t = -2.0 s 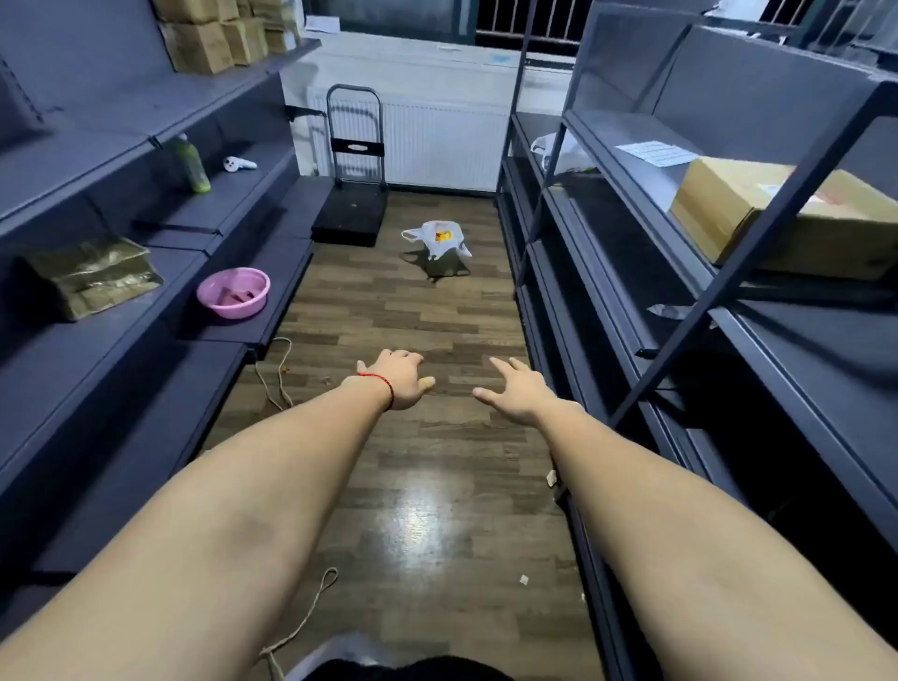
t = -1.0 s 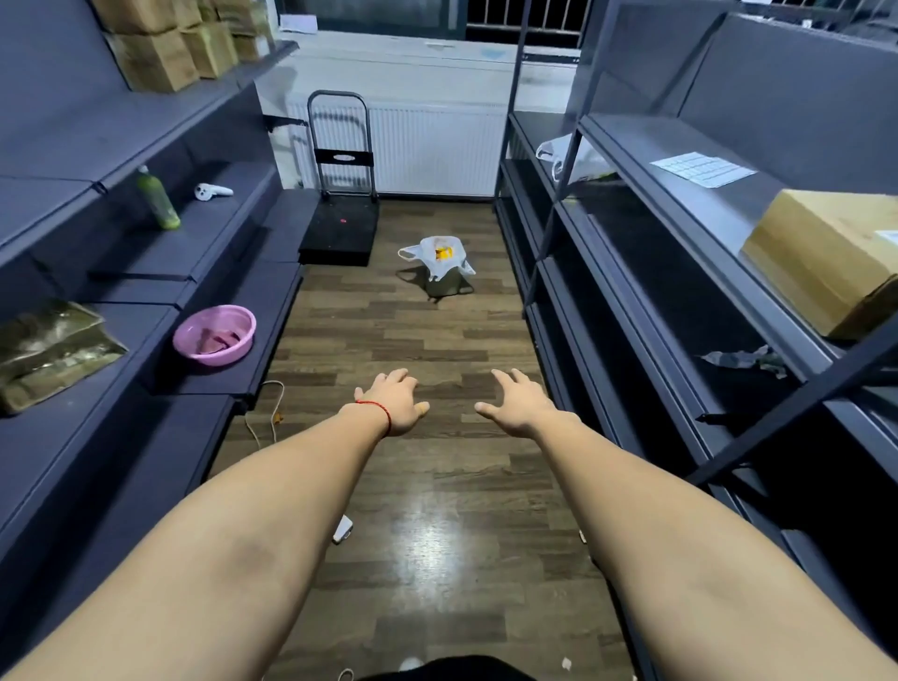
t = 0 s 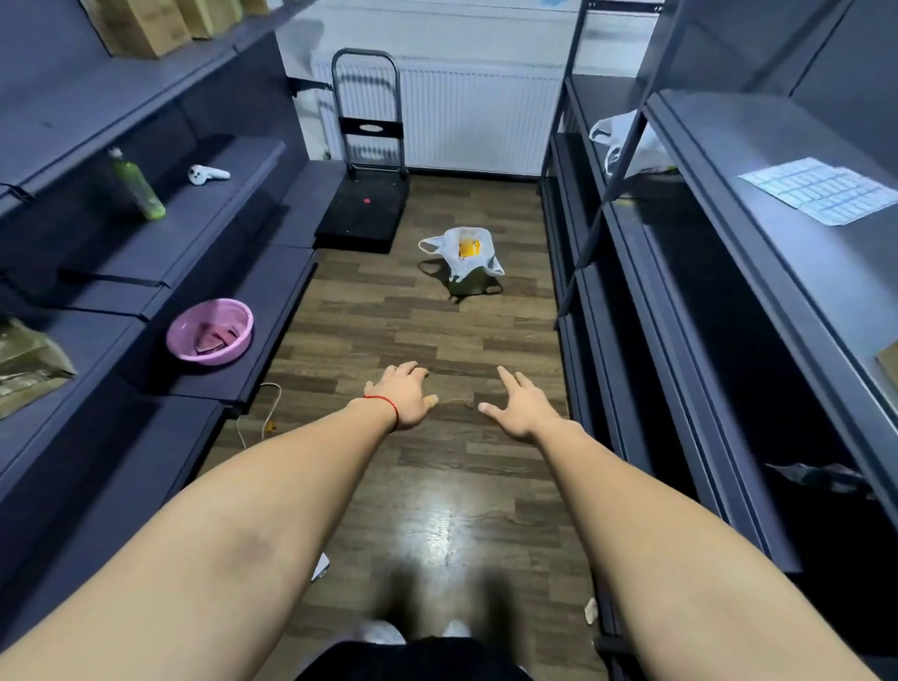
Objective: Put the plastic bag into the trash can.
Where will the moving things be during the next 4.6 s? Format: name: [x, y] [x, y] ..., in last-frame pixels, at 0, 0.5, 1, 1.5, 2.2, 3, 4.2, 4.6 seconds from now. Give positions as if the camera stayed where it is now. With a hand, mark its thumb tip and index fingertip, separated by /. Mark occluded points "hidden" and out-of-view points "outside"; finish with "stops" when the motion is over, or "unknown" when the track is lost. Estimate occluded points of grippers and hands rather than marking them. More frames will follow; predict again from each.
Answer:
left hand: [435, 395]/[424, 371] [446, 325]/[435, 310] [433, 255]/[426, 247] [440, 227]/[432, 222] [466, 183]/[458, 179] [458, 146]/[457, 136] [430, 247]/[428, 248] [426, 248]/[418, 237]
right hand: [481, 402]/[503, 366] [482, 334]/[504, 305] [468, 264]/[488, 244] [469, 232]/[486, 221] [494, 185]/[505, 178] [482, 149]/[492, 142] [498, 266]/[504, 255] [513, 269]/[516, 252]

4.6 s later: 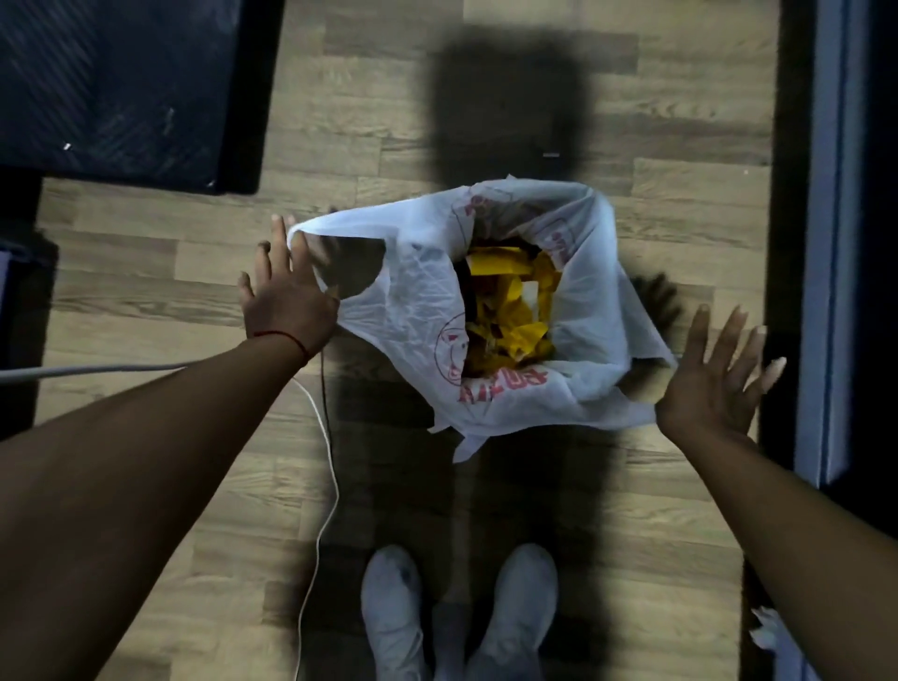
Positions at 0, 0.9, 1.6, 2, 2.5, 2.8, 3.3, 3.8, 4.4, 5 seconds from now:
white plastic bag with red print and yellow scraps: [502, 309] [556, 313] [599, 355] [632, 356] [699, 374] [776, 423] [755, 393] [761, 382] [751, 397] [677, 372]
left hand: [335, 289]/[294, 233] [376, 264]/[277, 141] [512, 215]/[396, 61] [555, 267]/[455, 147] [582, 265]/[540, 190] [840, 343]/[797, 224] [866, 407]/[825, 349] [769, 425]/[796, 347] [699, 452]/[739, 310] [576, 350]/[604, 210]
right hand: [681, 386]/[713, 314] [847, 298]/outside [857, 296]/[808, 299] [823, 284]/[789, 248] outside/[862, 341] [817, 413]/[804, 404] [765, 401]/[742, 356] [775, 395]/[803, 329] [811, 384]/[816, 307] [758, 406]/[715, 352]

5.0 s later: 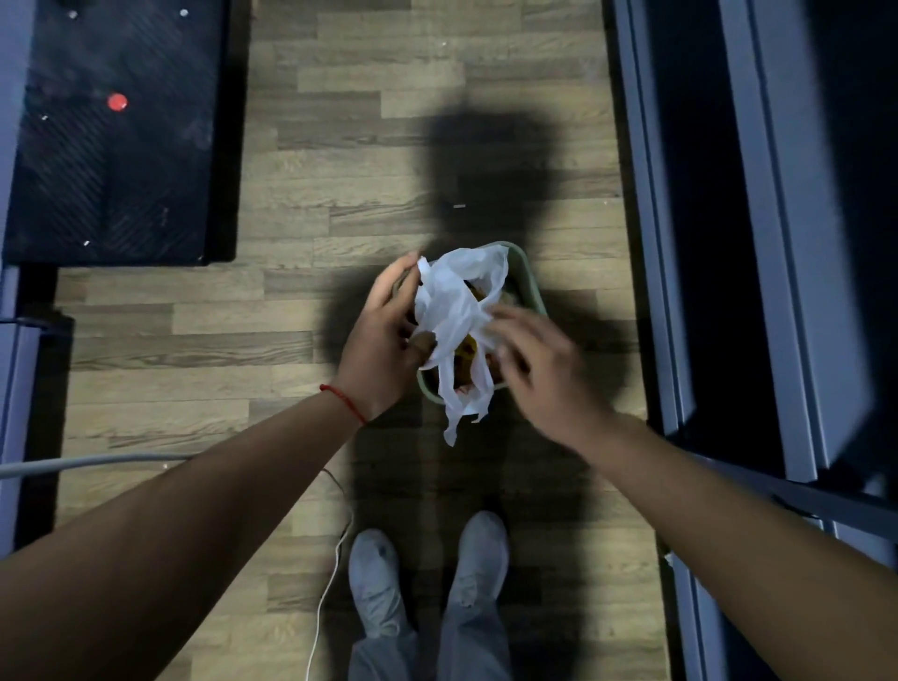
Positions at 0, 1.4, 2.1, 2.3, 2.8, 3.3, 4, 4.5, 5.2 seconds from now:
left hand: [424, 333]/[420, 258] [469, 330]/[441, 256] [443, 301]/[436, 294] [434, 298]/[427, 284] [433, 315]/[422, 246] [359, 344]/[334, 288] [427, 347]/[412, 352] [470, 367]/[471, 347] [448, 359]/[460, 345]
right hand: [503, 346]/[483, 322] [481, 329]/[469, 326] [491, 320]/[486, 322] [486, 323]/[482, 318] [537, 307]/[531, 264] [612, 345]/[626, 300] [538, 352]/[537, 344] [492, 358]/[480, 341] [467, 356]/[481, 278]

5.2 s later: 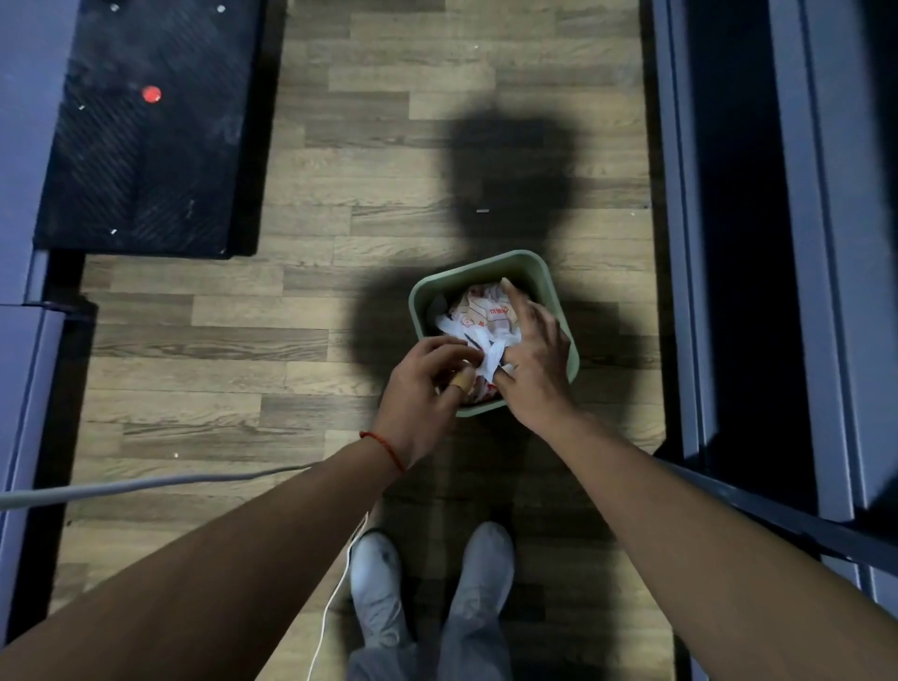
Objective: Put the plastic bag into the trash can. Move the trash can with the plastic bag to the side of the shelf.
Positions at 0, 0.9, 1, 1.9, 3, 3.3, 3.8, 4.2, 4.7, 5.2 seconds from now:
white plastic bag with red print and yellow scraps: [480, 334] [465, 370] [458, 379] hidden hidden hidden hidden hidden hidden hidden
left hand: [467, 369]/[480, 355] [371, 347]/[353, 316] [363, 350]/[342, 316] unknown
right hand: [486, 366]/[505, 287] [520, 293]/[579, 174] [513, 284]/[578, 144] unknown

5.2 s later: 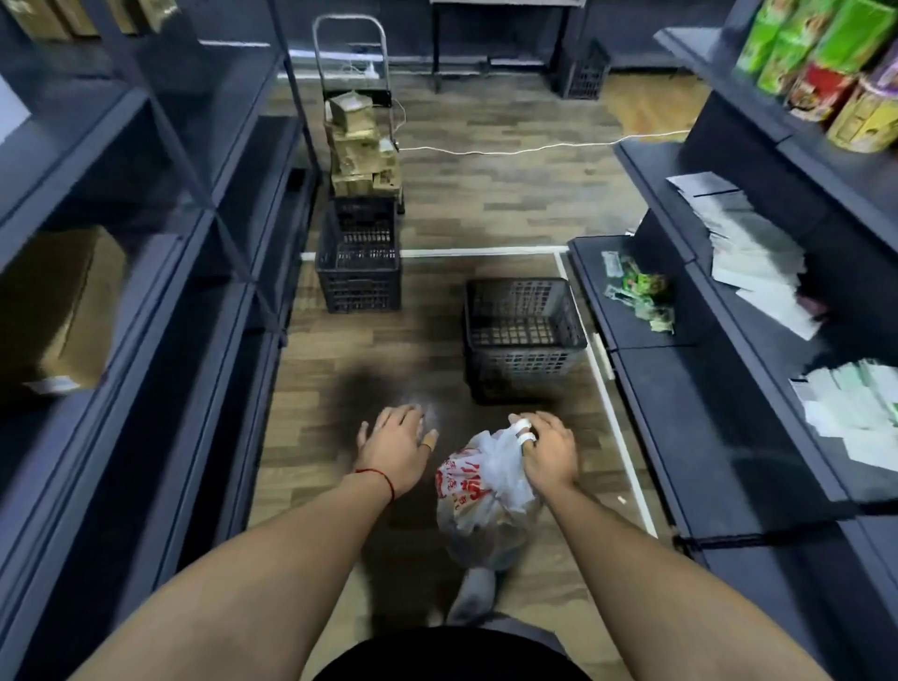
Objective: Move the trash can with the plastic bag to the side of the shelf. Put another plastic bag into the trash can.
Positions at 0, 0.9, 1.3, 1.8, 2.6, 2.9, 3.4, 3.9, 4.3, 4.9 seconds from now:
white plastic bag with red print and yellow scraps: [485, 494] [517, 283] [515, 235] [510, 251] [503, 216] hidden hidden hidden hidden hidden
left hand: [432, 430]/[420, 408] [488, 250]/[480, 250] [492, 226]/[484, 227] [498, 250]/[488, 250] [435, 234]/[422, 245] [359, 275]/[342, 291] [291, 494]/[272, 528] outside outside unknown
right hand: [518, 431]/[517, 419] [548, 254]/[546, 258] [545, 226]/[542, 219] [526, 257]/[521, 247] [456, 221]/[448, 211] [376, 229]/[361, 221] [266, 420]/[217, 422] outside outside unknown

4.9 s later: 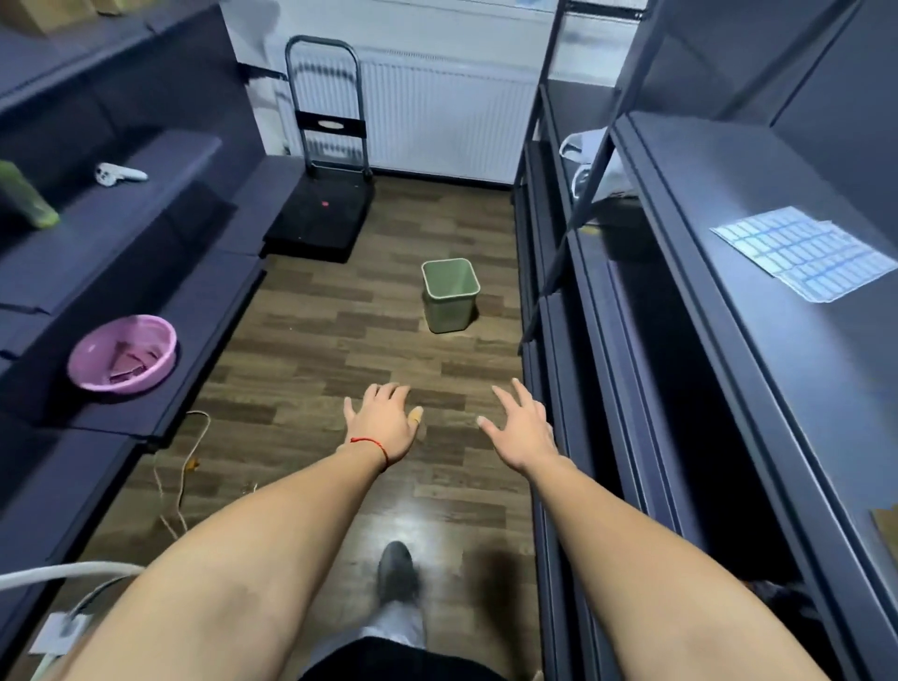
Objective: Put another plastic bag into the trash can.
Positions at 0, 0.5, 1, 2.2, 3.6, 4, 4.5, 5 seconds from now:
empty white plastic bag: [598, 164] [598, 164] [598, 164] [624, 158] [512, 132] [418, 153] [437, 178] [460, 197]
left hand: [418, 406]/[409, 387] [409, 284]/[402, 277] [431, 206]/[424, 204] [505, 142]/[505, 140] [447, 114]/[444, 110] [442, 116]/[439, 119] [438, 160]/[432, 146] [444, 173]/[442, 157]
right hand: [479, 417]/[494, 387] [456, 290]/[469, 275] [470, 211]/[479, 203] [553, 163]/[566, 166] [456, 81]/[456, 88] [454, 73]/[450, 79] [482, 116]/[485, 115] [511, 169]/[507, 157]

